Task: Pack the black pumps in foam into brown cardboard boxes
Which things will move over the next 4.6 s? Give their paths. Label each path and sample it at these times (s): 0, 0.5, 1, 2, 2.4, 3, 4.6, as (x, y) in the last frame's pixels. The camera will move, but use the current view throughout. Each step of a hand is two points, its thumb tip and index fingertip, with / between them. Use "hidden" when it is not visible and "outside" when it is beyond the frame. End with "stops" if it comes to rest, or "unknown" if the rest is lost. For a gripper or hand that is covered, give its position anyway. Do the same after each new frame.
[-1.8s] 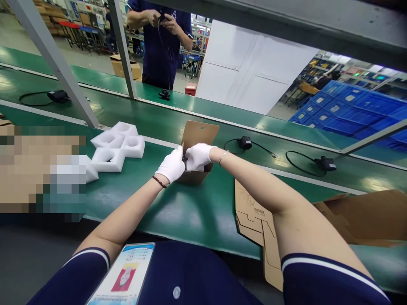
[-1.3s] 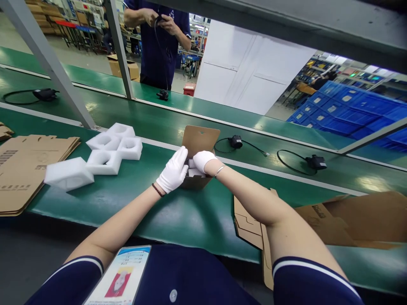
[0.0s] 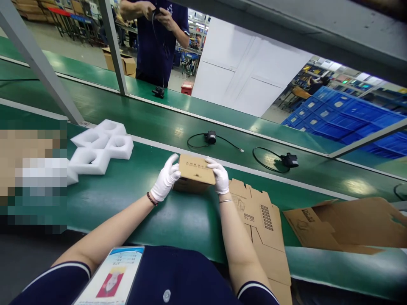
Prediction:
brown cardboard box: (195, 172) (192, 171) (192, 170) (192, 166) (194, 161) (194, 160) (185, 123)
brown cardboard box: (261, 229) (261, 229) (261, 229) (261, 229) (261, 229) (261, 229) (250, 212)
left hand: (183, 169)/(177, 151) (186, 179)/(182, 168) (187, 188)/(182, 173) (189, 179)/(183, 168) (190, 173)/(184, 164) (190, 172)/(184, 164) (218, 204)/(212, 189)
right hand: (214, 166)/(208, 167) (202, 179)/(201, 174) (185, 185)/(188, 188) (191, 179)/(189, 176) (192, 172)/(195, 167) (192, 172)/(194, 169) (256, 179)/(268, 181)

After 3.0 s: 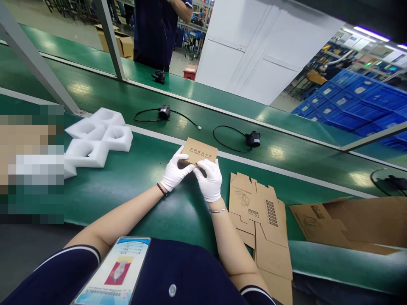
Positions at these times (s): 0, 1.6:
brown cardboard box: (198, 156) (189, 114)
brown cardboard box: (261, 225) (257, 212)
left hand: (194, 167)/(187, 159) (223, 201)/(217, 184)
right hand: (196, 168)/(198, 165) (265, 175)/(278, 177)

